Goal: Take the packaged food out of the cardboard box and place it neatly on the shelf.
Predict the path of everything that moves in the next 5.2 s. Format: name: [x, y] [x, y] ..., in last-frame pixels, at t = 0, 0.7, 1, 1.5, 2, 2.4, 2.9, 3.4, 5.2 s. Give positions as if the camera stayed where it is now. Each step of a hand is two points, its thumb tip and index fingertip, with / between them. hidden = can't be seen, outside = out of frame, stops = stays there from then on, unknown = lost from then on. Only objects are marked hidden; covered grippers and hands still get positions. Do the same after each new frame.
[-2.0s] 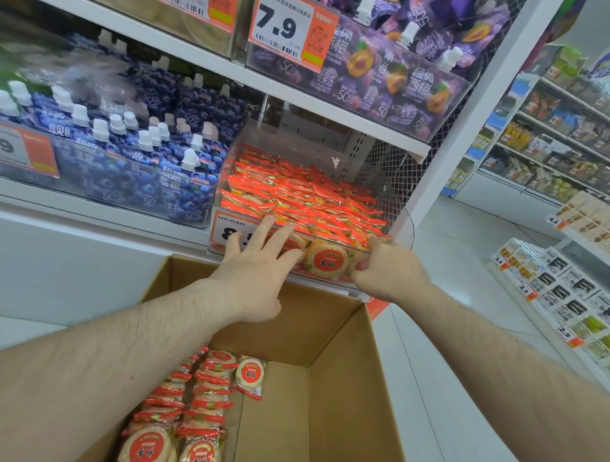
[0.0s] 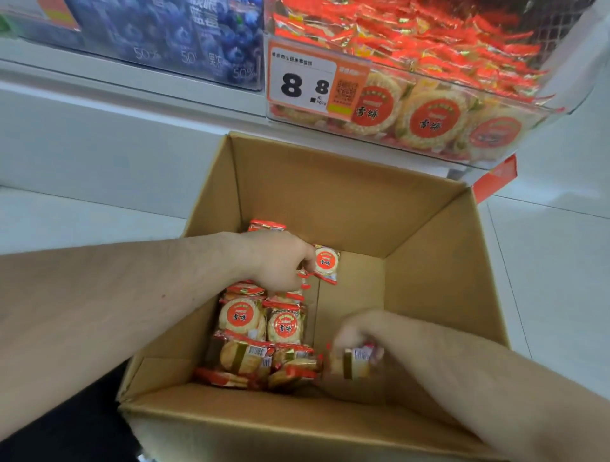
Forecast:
red-edged rice cracker packet: [326, 262] [326, 262] [326, 255] [333, 260] [356, 162] outside outside outside outside
red-edged rice cracker packet: [350, 362] [293, 236] [284, 239] [273, 234] [318, 183] hidden hidden hidden hidden
left hand: [300, 282]/[312, 268] [273, 230]/[302, 231] [261, 236]/[293, 232] [266, 237]/[287, 216] [314, 200]/[339, 103] [369, 33]/outside outside outside [273, 193]/[281, 190]
right hand: [339, 363]/[350, 363] [353, 267]/[349, 274] [325, 267]/[332, 274] [330, 266]/[333, 268] [351, 180]/[344, 172] [387, 50]/[387, 39] outside outside [296, 253]/[297, 260]

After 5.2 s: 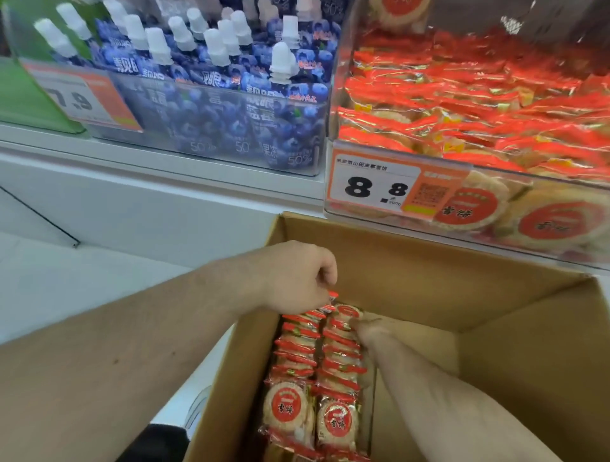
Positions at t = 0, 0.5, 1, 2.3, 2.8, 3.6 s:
red-edged rice cracker packet: [345, 317] [339, 300] [316, 284] [318, 280] hidden hidden
red-edged rice cracker packet: hidden hidden [341, 327] [378, 251] [410, 168] [412, 6]
left hand: [329, 291]/[339, 284] [357, 291]/[340, 243] [314, 286]/[333, 246] [334, 295]/[384, 218] [390, 162]/outside [345, 154]/[368, 128]
right hand: [349, 324]/[350, 332] [344, 325]/[331, 316] [346, 317]/[355, 337] [381, 319]/[370, 278] [409, 171]/[412, 141] outside

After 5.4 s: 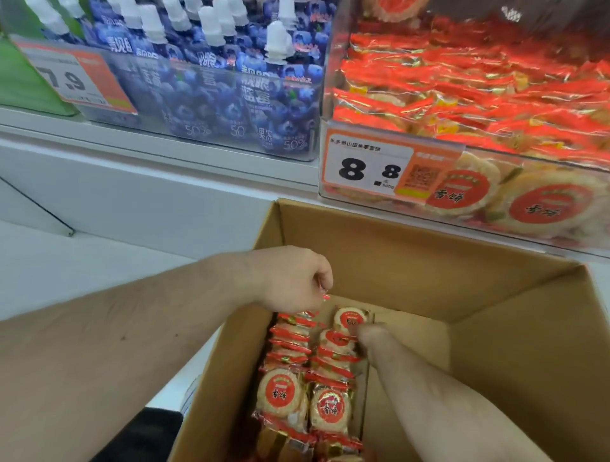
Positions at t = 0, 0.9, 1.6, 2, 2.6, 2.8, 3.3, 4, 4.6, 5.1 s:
red-edged rice cracker packet: [350, 321] [309, 289] [309, 268] [326, 282] hidden hidden hidden hidden hidden hidden
red-edged rice cracker packet: [336, 342] [335, 341] [386, 313] [367, 269] [443, 74] outside outside [398, 3] stops
red-edged rice cracker packet: hidden hidden [328, 372] [328, 372] [328, 372] [328, 372] [328, 372] [328, 372] [328, 372] [344, 353]
left hand: [324, 294]/[338, 284] [317, 289]/[334, 255] [304, 260]/[342, 230] [361, 276]/[390, 214] [378, 103]/outside [353, 129]/[340, 2] [364, 119]/[326, 14] [343, 119]/[320, 67] [324, 315]/[339, 313] [323, 304]/[334, 302]
right hand: [348, 328]/[351, 332] [331, 337]/[344, 345] [387, 330]/[376, 322] [379, 299]/[369, 291] [449, 82]/[449, 60] outside outside/[427, 4] [429, 30]/[433, 20] [363, 309]/[350, 305] [341, 371]/[348, 369]

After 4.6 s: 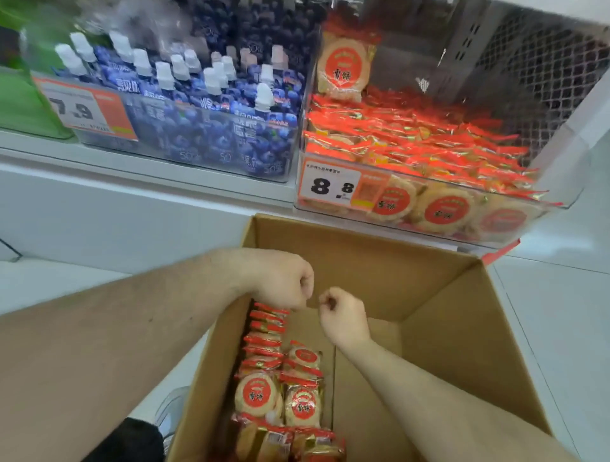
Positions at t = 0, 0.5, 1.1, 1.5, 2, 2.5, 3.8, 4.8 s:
red-edged rice cracker packet: [304, 356] [312, 352] [293, 280] [289, 287] [299, 264] [293, 241] hidden hidden
red-edged rice cracker packet: hidden [300, 365] [300, 365] [302, 367] [358, 290] [328, 231] [344, 83] [345, 88]
left hand: [302, 299]/[312, 299] [298, 296]/[306, 296] [298, 280]/[307, 251] [296, 286]/[306, 258] [286, 265]/[318, 227] [304, 246]/[334, 174] [329, 173]/[299, 94] [308, 318]/[314, 299]
right hand: [328, 305]/[318, 302] [311, 370]/[316, 369] [306, 315]/[302, 318] [295, 370]/[313, 369] [362, 296]/[341, 280] [324, 240]/[326, 221] [338, 85]/[358, 102] [314, 361]/[314, 352]

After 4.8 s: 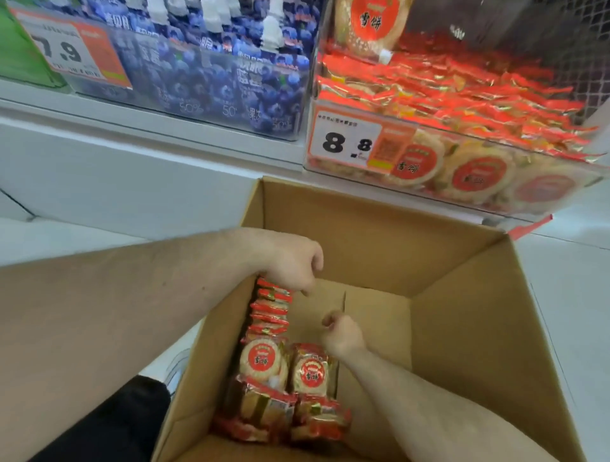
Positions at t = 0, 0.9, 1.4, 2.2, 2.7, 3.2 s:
red-edged rice cracker packet: [311, 373] [310, 288] [293, 278] [317, 237] hidden hidden
red-edged rice cracker packet: hidden [325, 353] [325, 353] [368, 245] [349, 176] outside
left hand: [315, 288]/[322, 269] [311, 294]/[335, 240] [296, 279]/[322, 249] [307, 245]/[350, 202] [345, 199]/[374, 109] [339, 127]/[323, 18]
right hand: [320, 331]/[321, 322] [321, 281]/[307, 277] [325, 359]/[340, 343] [378, 247]/[360, 226] [369, 168]/[387, 143] [420, 25]/[430, 8]

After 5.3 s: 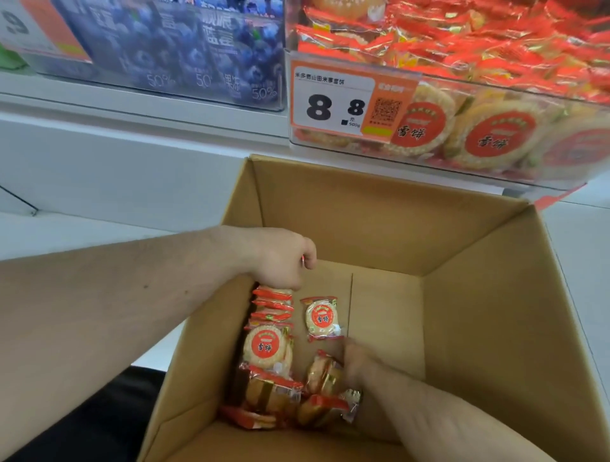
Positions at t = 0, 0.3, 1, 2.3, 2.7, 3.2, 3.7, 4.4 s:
red-edged rice cracker packet: [325, 373] [352, 373] [294, 229] [267, 257] [269, 230] hidden hidden hidden
red-edged rice cracker packet: [322, 317] [322, 317] [323, 317] [391, 240] [359, 205] [368, 92] outside outside
left hand: [303, 283]/[315, 270] [303, 280]/[316, 263] [292, 243]/[300, 225] [307, 224]/[330, 187] [303, 190]/[341, 137] [351, 111]/[355, 58] [326, 66]/outside [306, 74]/outside

